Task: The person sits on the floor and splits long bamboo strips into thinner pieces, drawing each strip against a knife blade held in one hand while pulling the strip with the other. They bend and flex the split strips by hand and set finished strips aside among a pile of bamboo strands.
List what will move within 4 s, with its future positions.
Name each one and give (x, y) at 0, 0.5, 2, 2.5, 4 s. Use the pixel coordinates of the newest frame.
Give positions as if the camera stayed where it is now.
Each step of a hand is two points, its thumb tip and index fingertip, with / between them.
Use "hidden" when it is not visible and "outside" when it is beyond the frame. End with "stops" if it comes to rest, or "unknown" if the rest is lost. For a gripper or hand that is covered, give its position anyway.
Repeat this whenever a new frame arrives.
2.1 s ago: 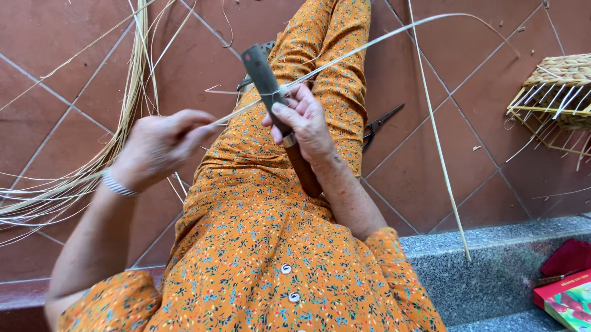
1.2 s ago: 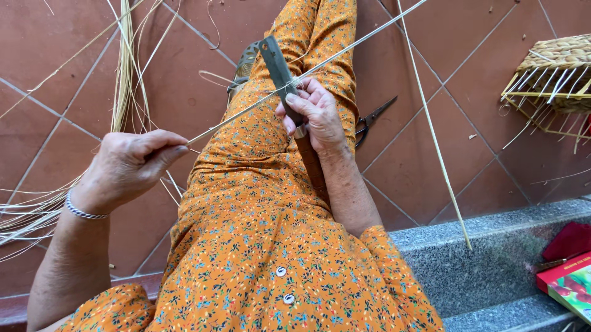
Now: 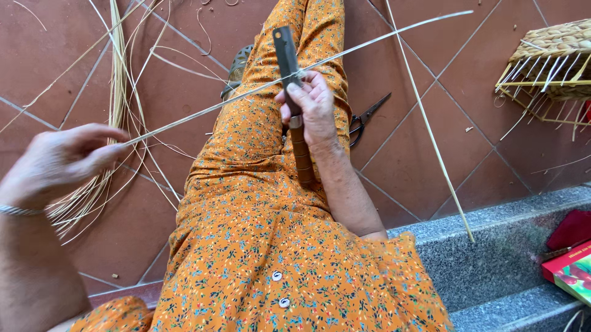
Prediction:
wooden-handled knife: (294, 107) (284, 114) (333, 108) (320, 112) (384, 111)
long thin bamboo strip: (259, 90) (243, 104) (267, 101) (238, 107) (181, 102)
left hand: (119, 147)/(123, 137) (210, 122)/(207, 121) (137, 136)/(141, 131) (207, 122)/(208, 115) (116, 121)/(117, 120)
right hand: (291, 83)/(297, 77) (279, 96)/(283, 88) (335, 85)/(339, 80) (318, 95)/(322, 90) (391, 78)/(386, 66)

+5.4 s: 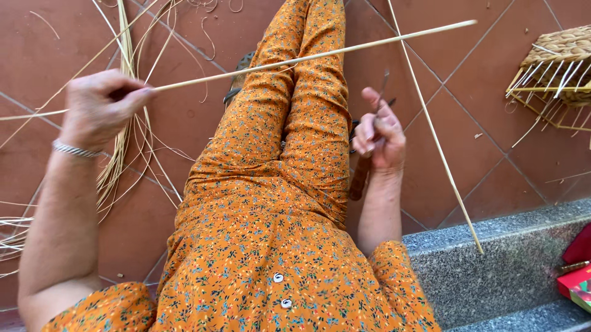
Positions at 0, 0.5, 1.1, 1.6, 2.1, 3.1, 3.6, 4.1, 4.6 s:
wooden-handled knife: (369, 138) (351, 125) (486, 78) (302, 143) (360, 98) (311, 141) (277, 162) (296, 156) (306, 146)
long thin bamboo strip: (212, 78) (305, 91) (282, 113) (295, 101) (283, 109) (277, 113) (283, 126) (293, 124) (278, 133)
left hand: (154, 92)/(148, 92) (279, 95)/(280, 92) (135, 150)/(141, 151) (265, 115)/(275, 109) (180, 173)/(191, 171) (214, 156)/(224, 153) (245, 157)/(250, 151) (230, 171)/(238, 164) (208, 182)/(219, 173)
right hand: (380, 113)/(366, 86) (361, 103)/(361, 75) (522, 26)/(514, 25) (304, 125)/(296, 99) (367, 74)/(365, 52) (308, 117)/(299, 99) (271, 149)/(265, 140) (291, 140)/(289, 132) (303, 128)/(303, 119)

